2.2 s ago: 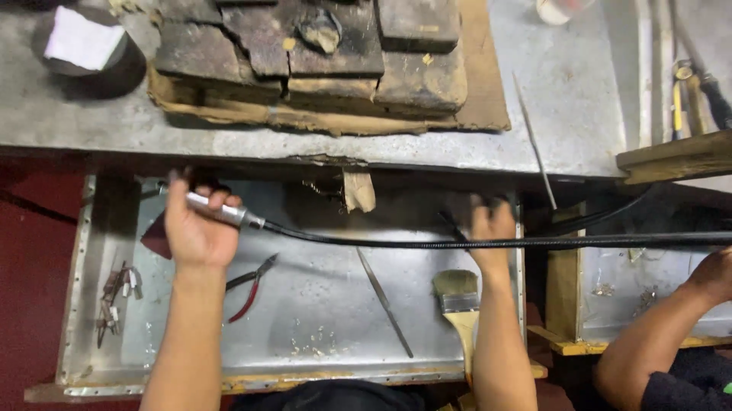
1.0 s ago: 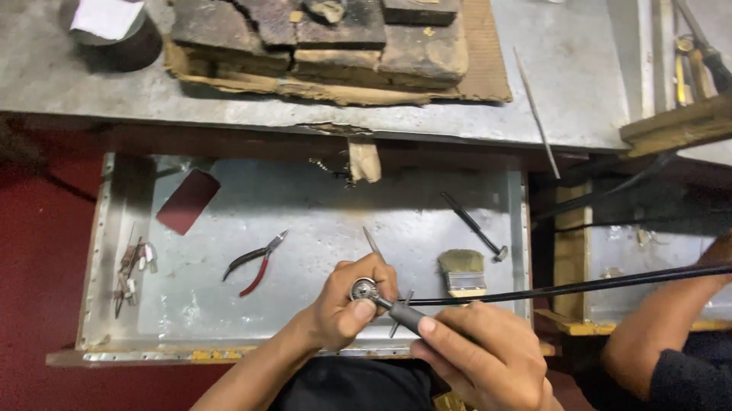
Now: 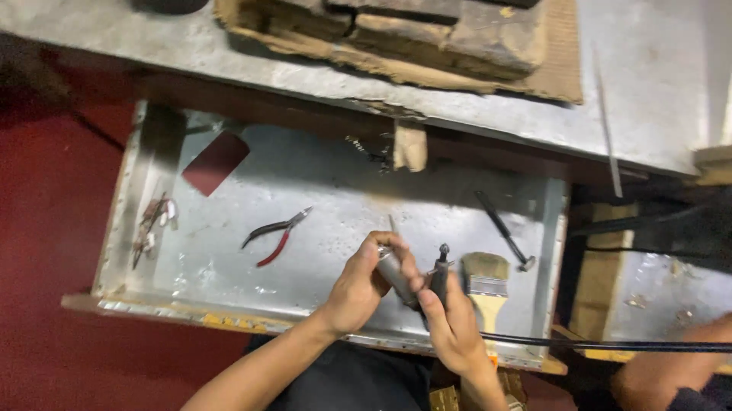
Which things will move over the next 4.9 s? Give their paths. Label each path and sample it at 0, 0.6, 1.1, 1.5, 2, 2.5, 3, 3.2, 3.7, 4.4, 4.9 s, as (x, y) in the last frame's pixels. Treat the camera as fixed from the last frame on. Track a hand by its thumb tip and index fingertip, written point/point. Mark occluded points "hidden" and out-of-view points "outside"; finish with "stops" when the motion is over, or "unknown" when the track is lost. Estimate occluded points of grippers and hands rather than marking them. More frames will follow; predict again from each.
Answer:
silver rotary handpiece with black cable: (397, 275) (403, 280) (402, 279) (380, 285) (383, 290) (390, 303) (360, 281) (384, 277) (377, 283) (392, 279) (394, 281)
chuck key with dark handle: (438, 281) (443, 293) (445, 288) (425, 286) (443, 319) (441, 327) (427, 297) (430, 306) (423, 309) (438, 308) (441, 311)
sandpaper roll bit: hidden hidden hidden hidden hidden hidden hidden hidden hidden (305, 265) (334, 271)
left hand: (370, 243)/(400, 252) (319, 282)/(322, 267) (306, 275)/(305, 252) (364, 302)/(370, 260) (376, 289)/(402, 299) (392, 308)/(411, 311) (354, 277)/(386, 279) (278, 248)/(281, 231) (145, 233)/(148, 219) (302, 270)/(314, 254) (347, 291)/(341, 259)
right hand: (428, 291)/(423, 280) (426, 293)/(436, 298) (426, 288)/(431, 294) (410, 291)/(413, 295) (452, 341)/(455, 318) (451, 355)/(458, 321) (411, 306)/(416, 288) (406, 308)/(420, 305) (403, 311)/(414, 303) (415, 308)/(425, 304) (417, 309)/(430, 309)

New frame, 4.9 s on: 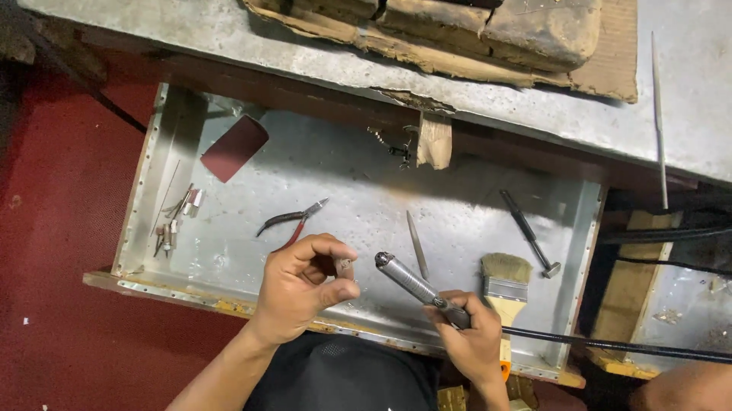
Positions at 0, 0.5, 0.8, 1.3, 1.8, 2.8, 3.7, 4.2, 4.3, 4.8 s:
silver rotary handpiece with black cable: (407, 280) (407, 282) (409, 282) (406, 283) (413, 294) (420, 308) (437, 314) (451, 313) (454, 315) (479, 361)
chuck key with dark handle: (454, 314) (455, 317) (454, 317) (452, 317) (461, 328) (478, 318) (551, 373) (539, 364) (542, 367) outside
sandpaper roll bit: (344, 269) (359, 273) (370, 276) (375, 278) (364, 257) (396, 283) (418, 288) (439, 292) (441, 293) (457, 349)
left hand: (357, 292)/(352, 258) (363, 287)/(366, 261) (369, 285)/(379, 262) (372, 284)/(385, 262) (367, 266)/(361, 249) (418, 303)/(456, 270) (437, 316)/(458, 301) (458, 326)/(471, 317) (461, 328)/(473, 320) (464, 363)/(488, 346)
right hand: (429, 310)/(443, 311) (428, 313)/(446, 316) (431, 314)/(446, 316) (428, 318)/(443, 316) (431, 319)/(455, 325) (485, 339)/(511, 314) (560, 401)/(575, 363) (543, 385)/(574, 365) (545, 387)/(574, 369) outside

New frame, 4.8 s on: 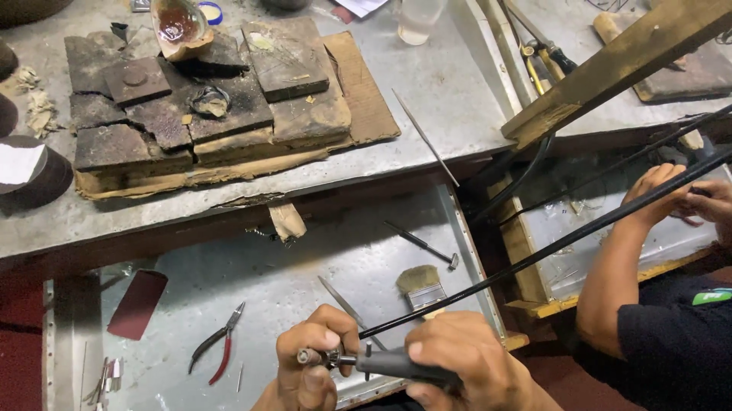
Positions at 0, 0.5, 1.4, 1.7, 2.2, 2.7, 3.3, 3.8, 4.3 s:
silver rotary handpiece with black cable: (329, 357) (338, 373) (381, 346) (434, 339) (388, 398) outside outside (370, 379) (393, 350)
chuck key with dark handle: (395, 364) (411, 372) (450, 344) (517, 324) outside outside outside hidden hidden
sandpaper roll bit: (309, 357) (333, 388) (370, 350) (434, 348) (386, 401) outside outside hidden hidden
left hand: (316, 364)/(334, 343) (337, 370)/(354, 366) (384, 354)/(393, 342) (447, 343)/(436, 336) (401, 407)/(398, 383) outside/(327, 409) outside/(352, 403) (446, 373)/(474, 379) (418, 371)/(421, 352)
right hand: (415, 389)/(416, 347) (431, 390)/(440, 376) (461, 367)/(466, 347) (510, 354)/(514, 318) outside/(477, 394) outside outside/(442, 405) unknown

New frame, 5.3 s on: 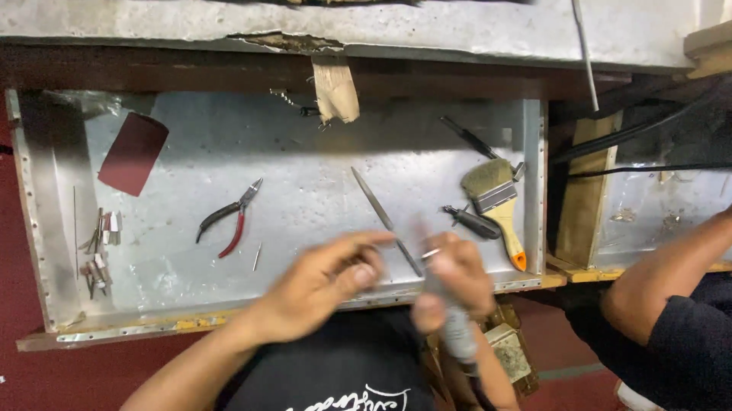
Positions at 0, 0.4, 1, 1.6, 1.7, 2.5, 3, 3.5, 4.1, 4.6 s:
silver rotary handpiece with black cable: (453, 317) (483, 274) (476, 266) (415, 240) (396, 220) (416, 193) (413, 199) (386, 181) (381, 188) (376, 189)
sandpaper roll bit: (422, 232) (448, 208) (442, 202) (370, 166) (344, 141) (358, 121) (362, 127) (347, 98) (341, 117) (334, 120)
tiny metal jewelry piece: hidden hidden hidden (355, 218) (345, 200) (364, 189) (357, 188) (324, 106) stops
left hand: (371, 273)/(393, 240) (316, 221)/(315, 217) (352, 279)/(349, 283) (348, 218)/(347, 210) (334, 204)/(323, 192) (355, 194)/(352, 184) (351, 189)/(348, 187) (317, 109)/(315, 104) stops
right hand: (428, 298)/(439, 266) (458, 255)/(473, 232) (450, 248)/(465, 226) (367, 229)/(379, 210) (344, 210)/(357, 191) (375, 191)/(389, 165) (370, 193)/(386, 172) (361, 164)/(383, 140) (357, 173)/(377, 152) (352, 175)/(372, 156)

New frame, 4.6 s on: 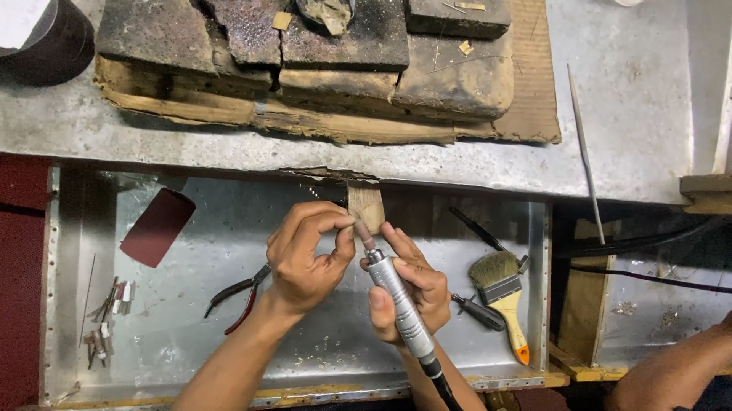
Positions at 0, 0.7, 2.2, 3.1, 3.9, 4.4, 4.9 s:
sandpaper roll bit: (364, 233) (363, 233) (363, 232) (365, 231) (368, 229) (374, 227) (381, 228)
tiny metal jewelry piece: (355, 221) (354, 221) (354, 222) (355, 223) (357, 224) (357, 227) (368, 241)
left hand: (348, 223)/(346, 219) (347, 222)/(345, 218) (350, 225)/(346, 218) (349, 225)/(346, 221) (348, 229)/(346, 221) (349, 227)/(348, 223) (363, 239)/(358, 236)
right hand: (377, 288)/(397, 270) (377, 287)/(394, 267) (373, 289)/(395, 268) (377, 289)/(397, 267) (379, 286)/(398, 265) (383, 284)/(406, 267) (386, 294)/(411, 263)

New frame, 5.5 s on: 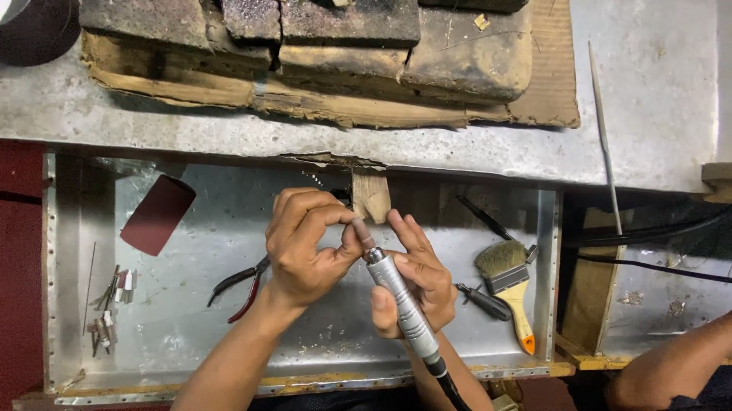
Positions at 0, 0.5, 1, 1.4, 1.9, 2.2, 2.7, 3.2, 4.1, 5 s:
silver rotary handpiece with black cable: (401, 304) (400, 305) (402, 300) (401, 304) (403, 300) (401, 302) (397, 306) (398, 306) (406, 301) (443, 290)
sandpaper roll bit: (363, 232) (362, 233) (368, 226) (362, 233) (367, 227) (367, 229) (360, 234) (361, 234) (378, 224) (408, 212)
tiny metal jewelry piece: (353, 219) (353, 221) (359, 221) (354, 220) (358, 221) (357, 221) (352, 221) (353, 221) (359, 226) (387, 269)
left hand: (356, 217)/(350, 216) (358, 221)/(351, 215) (353, 218)/(350, 215) (354, 219)/(353, 217) (353, 221)/(350, 216) (352, 220)/(350, 215) (354, 220)/(349, 215) (352, 222)/(349, 215) (351, 223)/(353, 223) (381, 269)/(378, 262)
right hand: (381, 290)/(397, 264) (382, 293)/(395, 266) (385, 286)/(402, 262) (383, 291)/(397, 265) (385, 287)/(399, 263) (383, 290)/(399, 263) (379, 294)/(394, 269) (380, 293)/(396, 271) (379, 285)/(404, 260) (402, 271)/(426, 258)

